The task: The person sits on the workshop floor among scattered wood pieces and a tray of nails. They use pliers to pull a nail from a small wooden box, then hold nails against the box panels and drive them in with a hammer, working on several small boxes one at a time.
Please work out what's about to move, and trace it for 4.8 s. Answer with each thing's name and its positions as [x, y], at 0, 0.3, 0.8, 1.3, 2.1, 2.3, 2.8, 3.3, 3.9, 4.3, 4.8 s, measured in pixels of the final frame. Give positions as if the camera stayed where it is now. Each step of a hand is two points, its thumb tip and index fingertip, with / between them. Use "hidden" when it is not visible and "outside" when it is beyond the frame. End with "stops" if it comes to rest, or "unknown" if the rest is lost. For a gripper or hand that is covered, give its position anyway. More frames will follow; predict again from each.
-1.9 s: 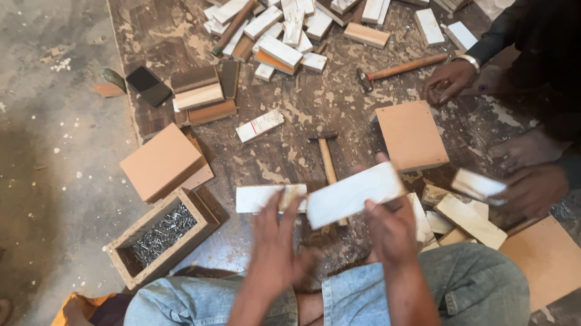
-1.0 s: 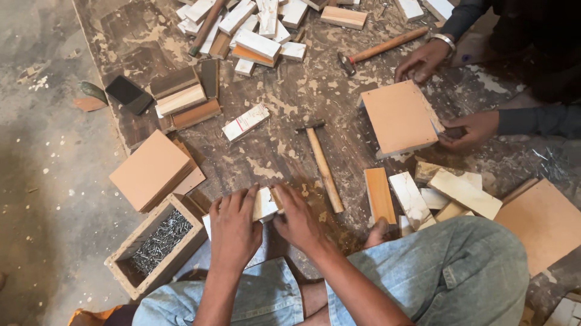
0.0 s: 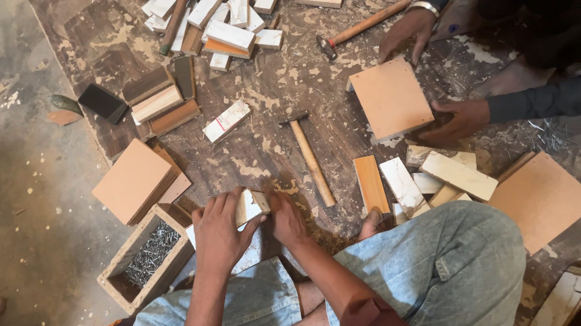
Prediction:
small wooden box with white marbled sides: [240, 216] [239, 213] [238, 215] [238, 215] [240, 215] [239, 215] [238, 214] [222, 218] stops
hammer with light wooden handle: [310, 157] [310, 157] [310, 157] [310, 157] [310, 157] [310, 157] [310, 157] [306, 155] [328, 202] [329, 204] [320, 210]
left hand: [265, 218]/[238, 187] [264, 217]/[237, 187] [264, 220]/[238, 190] [265, 220]/[237, 188] [259, 221]/[237, 189] [258, 223]/[238, 190] [262, 219]/[239, 184] [159, 240]/[147, 245] [140, 245]/[132, 237] [197, 240]/[195, 229] [246, 204]/[248, 191]
right hand: [265, 209]/[263, 182] [275, 210]/[267, 192] [265, 204]/[258, 178] [269, 204]/[258, 175] [267, 210]/[263, 185] [266, 218]/[256, 182] [279, 206]/[261, 176] [304, 178]/[307, 172] [334, 243]/[325, 236] [332, 244]/[325, 237] [325, 252]/[317, 244]

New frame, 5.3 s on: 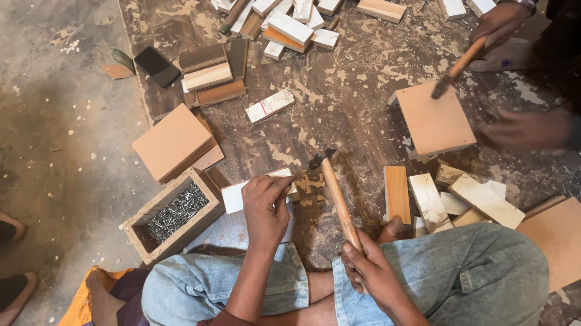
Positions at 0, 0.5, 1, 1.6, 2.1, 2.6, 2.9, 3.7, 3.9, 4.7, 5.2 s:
small wooden box with white marbled sides: [260, 192] [260, 192] [254, 193] [254, 194] [256, 191] [266, 184] [272, 190] [259, 187] stops
hammer with light wooden handle: [340, 210] [341, 209] [332, 222] [329, 225] [338, 217] [355, 212] [350, 214] [342, 207] [335, 215] [353, 217] [338, 220]
left hand: [285, 188]/[290, 177] [289, 189]/[289, 176] [290, 188]/[281, 164] [291, 189]/[279, 161] [293, 188]/[280, 161] [295, 197]/[279, 152] [295, 198]/[282, 166] [293, 195]/[283, 164] [295, 195]/[284, 166] stops
right hand: [346, 245]/[338, 227] [350, 246]/[341, 234] [357, 268]/[353, 226] [356, 268]/[352, 231] [359, 264]/[356, 226] [368, 253]/[369, 218] [364, 256]/[364, 223] [369, 262]/[363, 228] [369, 263]/[363, 233] [371, 263]/[365, 229] [366, 263]/[363, 226]

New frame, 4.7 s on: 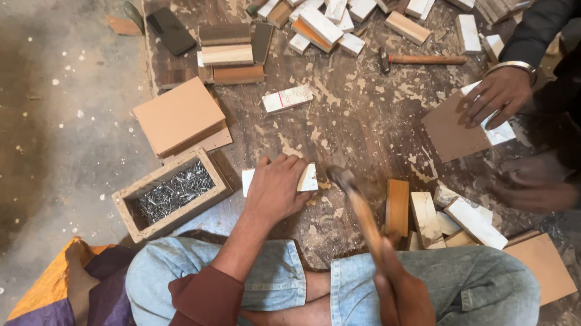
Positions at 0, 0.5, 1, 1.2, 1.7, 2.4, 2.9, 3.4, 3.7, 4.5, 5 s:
small wooden box with white marbled sides: [280, 180] [281, 180] [281, 180] [281, 180] [289, 181] [313, 184] [311, 182] stops
hammer with light wooden handle: [367, 225] [349, 224] [372, 234] [358, 211] [355, 157] [345, 152] [345, 152] [345, 152] [345, 152] [404, 178] [367, 223]
left hand: [310, 193]/[305, 167] [312, 194]/[308, 166] [313, 196]/[309, 167] [309, 196]/[309, 167] [307, 197]/[302, 161] [295, 207]/[280, 165] [303, 187]/[282, 163] [306, 193]/[281, 158] [221, 193]/[213, 172] [230, 191]/[230, 179] [277, 181]/[279, 173]
right hand: [376, 271]/[376, 237] [369, 270]/[372, 234] [373, 267]/[375, 234] [371, 256]/[375, 223] [334, 202]/[349, 162] [303, 209]/[300, 172] [292, 206]/[292, 168] [284, 207]/[288, 166] [351, 151]/[355, 133] [395, 218]/[387, 211] [366, 283]/[362, 257]

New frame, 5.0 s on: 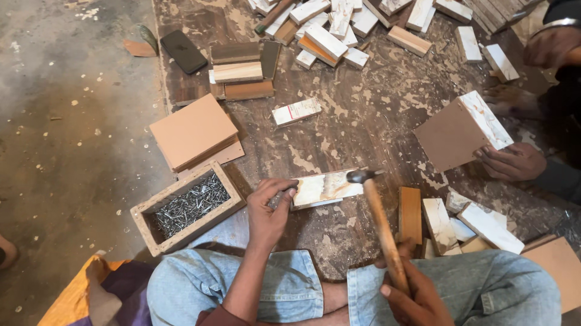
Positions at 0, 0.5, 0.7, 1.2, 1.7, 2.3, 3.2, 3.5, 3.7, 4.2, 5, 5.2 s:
hammer with light wooden handle: [383, 231] [372, 234] [367, 236] [364, 239] [353, 233] [346, 232] [353, 199] [306, 161] [311, 157] [309, 159] [308, 168] [305, 168]
left hand: [293, 191]/[294, 183] [286, 199]/[288, 186] [288, 196]/[290, 185] [293, 193]/[292, 181] [295, 197]/[291, 174] [298, 197]/[289, 166] [299, 196]/[288, 170] [308, 212]/[291, 174] [310, 212]/[296, 174] [314, 199]/[297, 175] [311, 215]/[298, 176] [306, 213]/[300, 179]
right hand: [385, 292]/[379, 265] [377, 290]/[372, 266] [373, 295]/[370, 269] [372, 297]/[367, 276] [374, 280]/[365, 256] [371, 278]/[363, 241] [348, 244]/[360, 224] [318, 207]/[321, 171] [321, 206]/[322, 177] [321, 207]/[316, 177] stops

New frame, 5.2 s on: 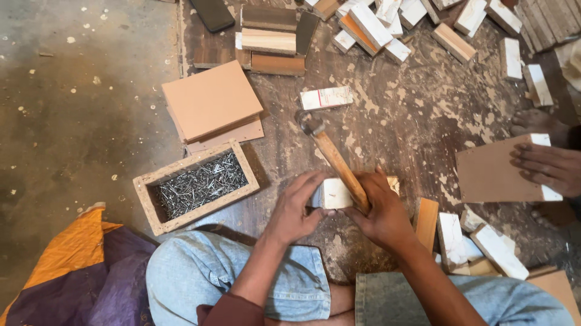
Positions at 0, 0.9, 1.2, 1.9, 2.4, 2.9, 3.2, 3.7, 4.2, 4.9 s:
small wooden box with white marbled sides: [354, 193] [359, 192] [360, 193] [362, 192] [350, 227] [341, 237] [334, 220] [332, 223] [334, 221] [337, 222]
hammer with light wooden handle: [339, 165] [401, 246] [408, 234] [399, 253] [400, 246] [395, 218] [390, 189] [359, 187] [353, 194] [369, 175]
left hand: [327, 211]/[328, 174] [328, 209]/[326, 177] [325, 207]/[331, 178] [338, 212]/[334, 173] [338, 220]/[344, 186] [335, 213]/[342, 192] [329, 179]/[323, 169] [321, 185]/[313, 175] [318, 187]/[312, 181] [331, 188]/[325, 173]
right hand: [345, 212]/[350, 180] [384, 278]/[394, 250] [388, 274]/[396, 247] [405, 281]/[411, 254] [437, 280]/[427, 249] [426, 254]/[418, 222] [415, 221]/[409, 195] [394, 208]/[376, 188] [389, 209]/[373, 193] [380, 212]/[379, 195]

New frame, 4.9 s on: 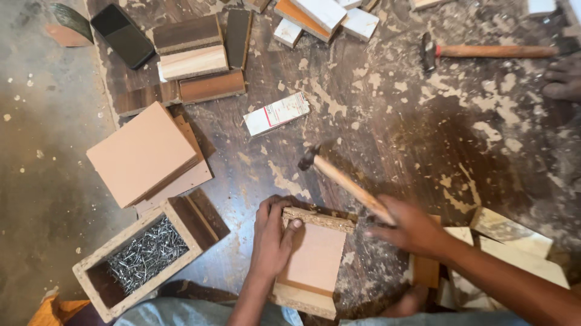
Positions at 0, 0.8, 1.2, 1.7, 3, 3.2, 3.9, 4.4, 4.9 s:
small wooden box with white marbled sides: [310, 261] [325, 257] [327, 235] [328, 238] [322, 248] [324, 244] [326, 246] [329, 245] [331, 240]
hammer with light wooden handle: [350, 187] [344, 208] [348, 178] [350, 184] [369, 289] [342, 293] [351, 279] [360, 285] [406, 257]
left hand: [298, 221]/[289, 201] [295, 289]/[285, 245] [296, 267]/[281, 223] [305, 265]/[286, 221] [298, 271]/[284, 229] [302, 267]/[289, 225] [304, 270]/[284, 228] [301, 267]/[286, 225] [308, 266]/[288, 220]
right hand: [366, 234]/[367, 209] [363, 267]/[370, 233] [359, 242]/[351, 201] [357, 248]/[347, 205] outside/[382, 312] outside/[365, 324] outside/[383, 304] outside/[393, 300] [395, 322]/[411, 296]

